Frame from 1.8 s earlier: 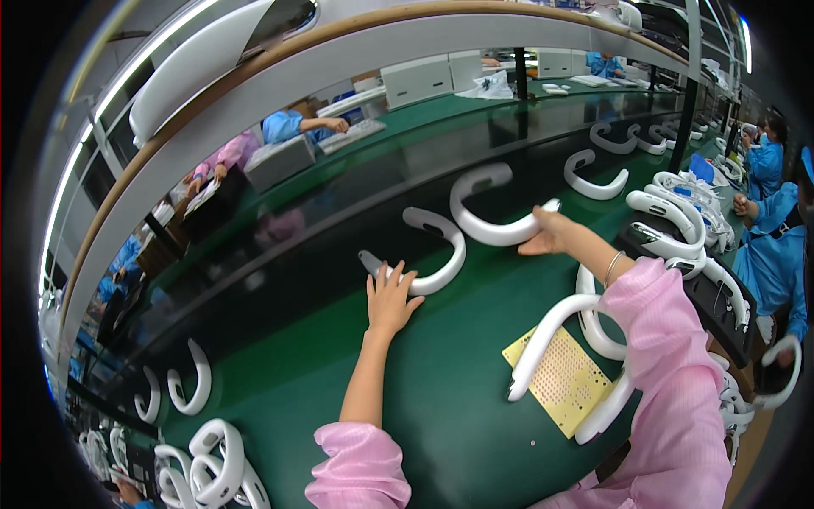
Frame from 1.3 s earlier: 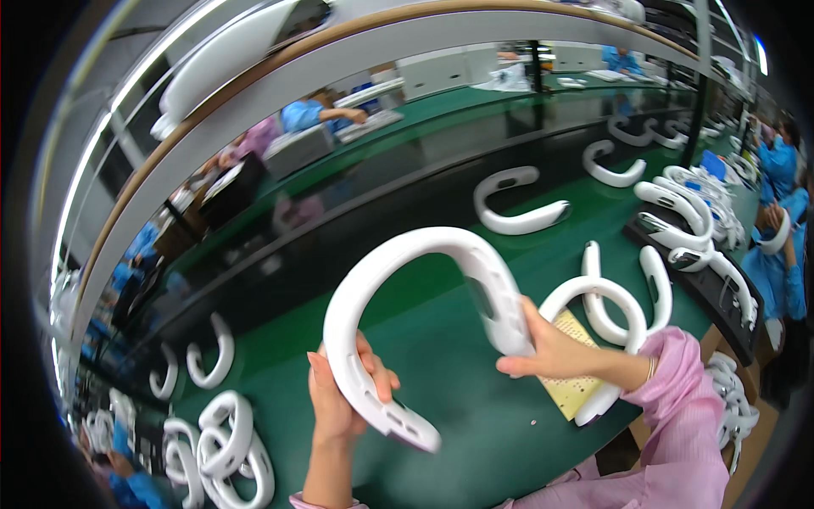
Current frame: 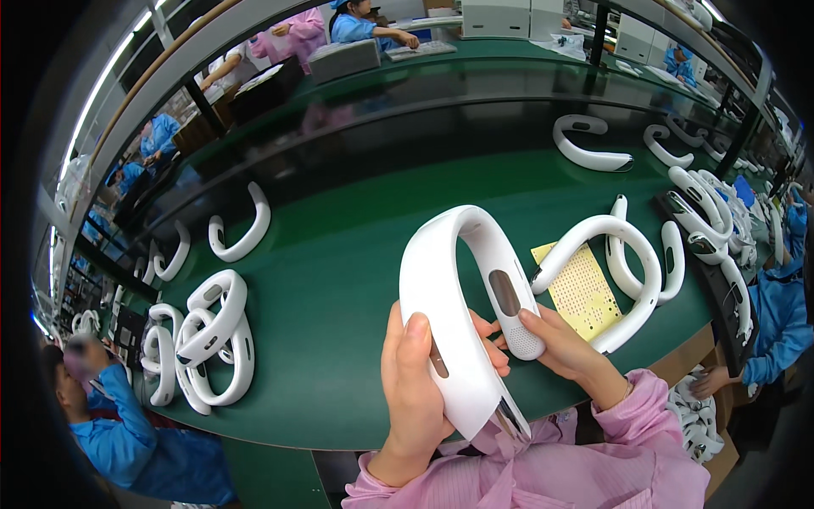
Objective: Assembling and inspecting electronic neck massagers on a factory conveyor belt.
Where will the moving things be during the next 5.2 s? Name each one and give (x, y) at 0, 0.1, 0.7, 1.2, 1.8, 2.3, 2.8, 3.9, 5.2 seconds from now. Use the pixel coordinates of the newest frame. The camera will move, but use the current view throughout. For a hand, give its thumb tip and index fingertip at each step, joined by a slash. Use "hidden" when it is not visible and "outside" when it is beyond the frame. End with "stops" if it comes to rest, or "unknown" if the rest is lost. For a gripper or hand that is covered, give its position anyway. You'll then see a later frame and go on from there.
white U-shaped neck massager: (445, 229) (447, 226) (424, 204) (411, 202) (488, 226) (455, 251) (540, 272) (455, 190) (563, 139)
white U-shaped neck massager: (249, 242) (249, 242) (249, 242) (249, 242) (249, 242) (249, 242) (249, 242) (359, 208) (431, 216)
left hand: (406, 314)/(449, 288) (408, 313)/(449, 291) (429, 329)/(414, 295) (441, 339)/(411, 289) (387, 314)/(365, 284) (427, 301)/(438, 284) (429, 387)/(407, 304) (362, 228)/(346, 203) (365, 324)/(402, 282)
right hand: (521, 311)/(501, 308) (518, 311)/(502, 305) (479, 378)/(472, 349) (475, 367)/(457, 351) (540, 345)/(535, 294) (522, 371)/(496, 298) (577, 292)/(591, 236) (532, 151)/(527, 168) (519, 326)/(498, 314)

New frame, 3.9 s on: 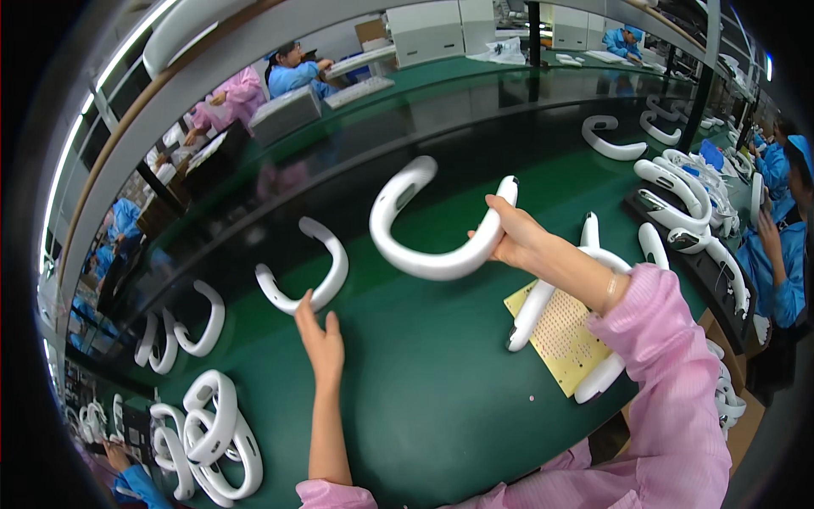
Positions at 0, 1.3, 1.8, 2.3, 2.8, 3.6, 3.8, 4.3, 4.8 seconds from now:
white U-shaped neck massager: (413, 262) (568, 172) stops
white U-shaped neck massager: (324, 291) (383, 336) (406, 342) (417, 339) (427, 333) (458, 337) (479, 391) (458, 472) (477, 481)
left hand: (331, 314)/(309, 291) (349, 448)/(374, 396) (406, 461)/(421, 403) (423, 464)/(427, 405) (408, 424)/(344, 387) (389, 406)/(403, 379) (418, 464)/(378, 392) (328, 425)/(383, 388) (422, 468)/(440, 395)
right hand: (486, 197)/(484, 213) (501, 398)/(481, 383) (484, 392)/(467, 389) (480, 396)/(463, 390) (516, 382)/(510, 344) (509, 402)/(496, 387) (536, 366)/(559, 313) (531, 297)/(507, 295) (510, 309)/(490, 331)

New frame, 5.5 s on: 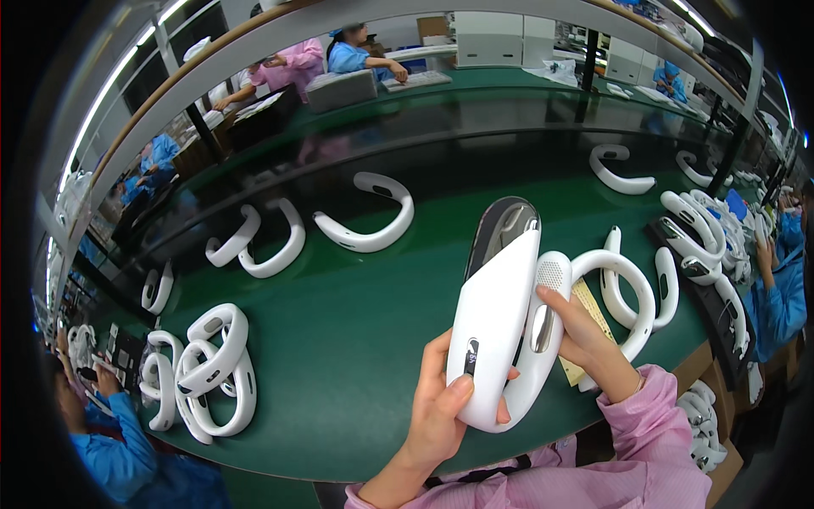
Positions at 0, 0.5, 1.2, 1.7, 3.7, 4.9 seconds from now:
white U-shaped neck massager: (490, 417) (490, 362) (583, 164) stops
white U-shaped neck massager: (388, 235) (388, 235) (430, 220) (453, 223) (415, 290) (394, 277)
left hand: (468, 372)/(467, 331) (463, 298)/(472, 273) (411, 242)/(402, 223) (357, 334)/(417, 341) (387, 381)/(410, 331) (351, 368)/(405, 348)
right hand: (540, 287)/(529, 287) (539, 263)/(535, 266) (532, 200)/(524, 219) (532, 331)/(507, 308) (442, 448)/(437, 429) (493, 321)/(451, 338)

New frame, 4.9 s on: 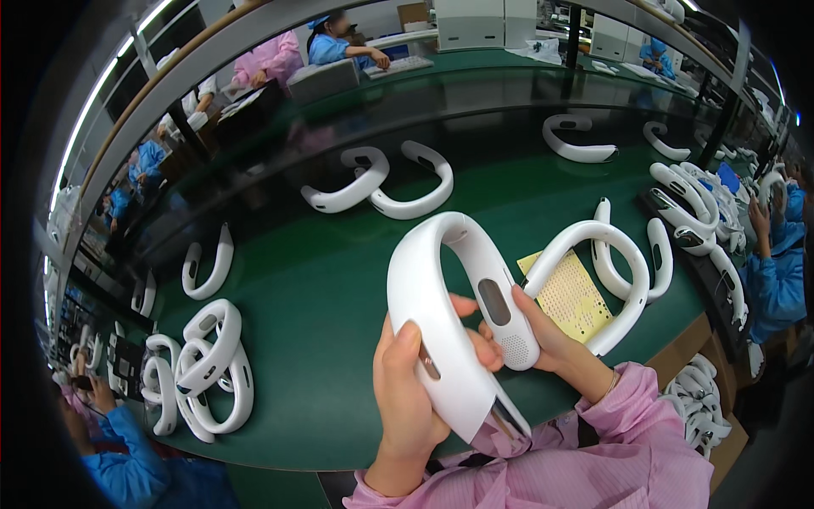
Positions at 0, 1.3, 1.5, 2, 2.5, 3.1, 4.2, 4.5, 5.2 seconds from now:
white U-shaped neck massager: (429, 238) (458, 291) (455, 306) (416, 385) (294, 213) (443, 140) stops
white U-shaped neck massager: (424, 206) (424, 206) (424, 206) (424, 206) (424, 206) (489, 156) (469, 319) stops
white U-shaped neck massager: (366, 185) (366, 185) (366, 185) (366, 185) (366, 185) (443, 108) (279, 278) (302, 292) (328, 275)
left hand: (403, 323)/(452, 300) (372, 391)/(388, 343) (409, 422)/(374, 349) (303, 309)/(359, 315) (301, 231)/(299, 226) (432, 178)/(423, 147) (290, 358)/(351, 294) (302, 355)/(342, 305) (367, 369)/(417, 314)
right hand: (515, 285)/(474, 305) (508, 304)/(511, 268) (519, 302)/(533, 254) (476, 240)/(470, 269) (440, 224)/(442, 223) (507, 187)/(506, 174) (507, 330)/(472, 327) (500, 342)/(467, 349) (483, 326)/(448, 340)

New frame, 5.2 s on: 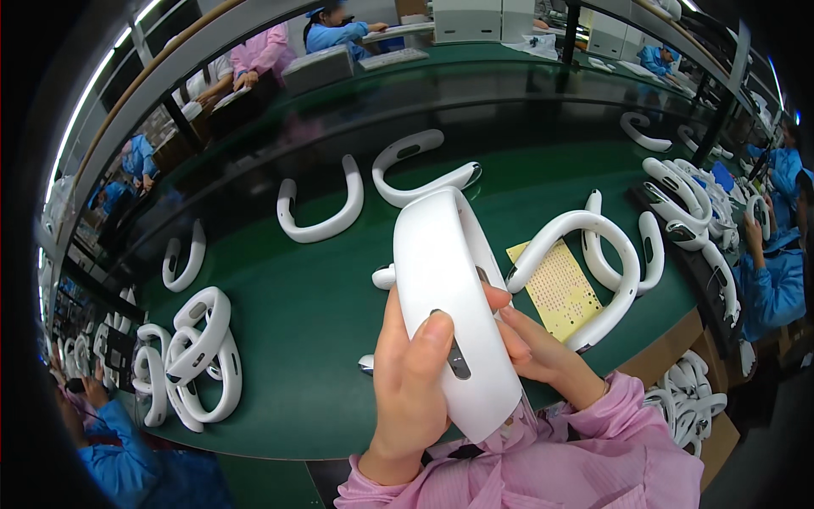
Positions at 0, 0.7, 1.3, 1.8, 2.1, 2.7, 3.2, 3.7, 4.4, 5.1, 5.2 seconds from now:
white U-shaped neck massager: (429, 216) (465, 207) (385, 237) (500, 243) (471, 327) (332, 241) (295, 213) (286, 201) stops
white U-shaped neck massager: (324, 230) (324, 230) (324, 230) (324, 230) (324, 230) (324, 230) (423, 169) (500, 176) (406, 222) (471, 210) (458, 204)
left hand: (437, 317)/(466, 276) (378, 351)/(421, 301) (394, 302)/(407, 278) (413, 369)/(382, 291) (329, 277)/(365, 272) (345, 241)/(342, 239) (307, 192)/(303, 176) (400, 299)/(417, 285) (345, 337)/(389, 291) (450, 346)/(465, 302) (446, 340)/(460, 298)
right hand: (501, 302)/(466, 318) (526, 314)/(497, 311) (507, 373)/(471, 313) (520, 254)/(532, 196) (513, 184)/(493, 208) (409, 175)/(402, 194) (447, 198)/(445, 187) (573, 291)/(553, 168) (517, 298)/(500, 309) (515, 284)/(491, 283) (537, 279)/(540, 249)

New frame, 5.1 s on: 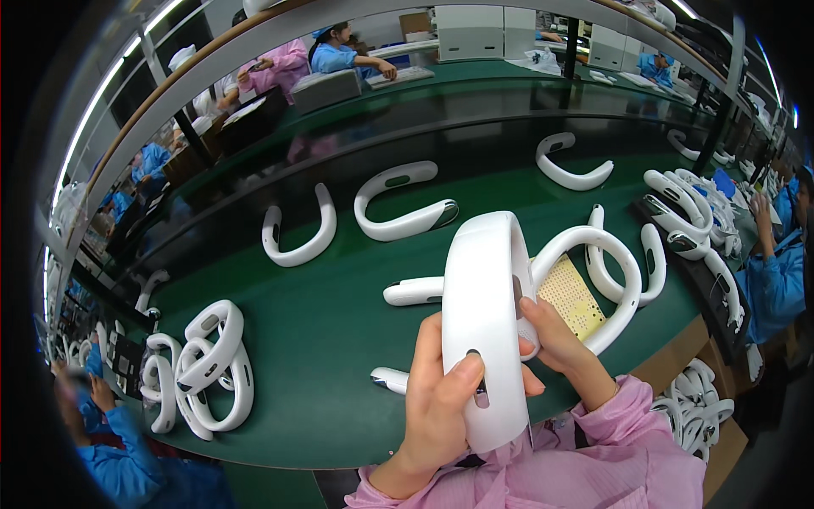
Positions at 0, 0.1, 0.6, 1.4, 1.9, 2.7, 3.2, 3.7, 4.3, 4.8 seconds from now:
white U-shaped neck massager: (483, 238) (474, 236) (423, 210) (383, 226) (447, 248) (418, 235) (491, 300) (434, 367) (299, 251) (333, 206)
white U-shaped neck massager: (304, 255) (304, 255) (304, 255) (304, 255) (304, 255) (304, 255) (304, 255) (304, 255) (438, 209) (521, 216)
left hand: (466, 352)/(477, 315) (462, 347)/(473, 311) (440, 327)/(438, 297) (395, 354)/(401, 290) (385, 361)/(356, 306) (404, 296)/(419, 285) (396, 383)/(391, 315) (322, 287)/(369, 289) (289, 224)/(271, 213) (443, 305)/(447, 257)
right hand: (522, 298)/(499, 298) (542, 293)/(544, 266) (500, 367)/(478, 339) (476, 333)/(440, 340) (519, 345)/(507, 299) (499, 359)/(474, 276) (535, 269)/(536, 216) (504, 216)/(485, 250) (459, 225)/(453, 209) (537, 230)/(510, 204)

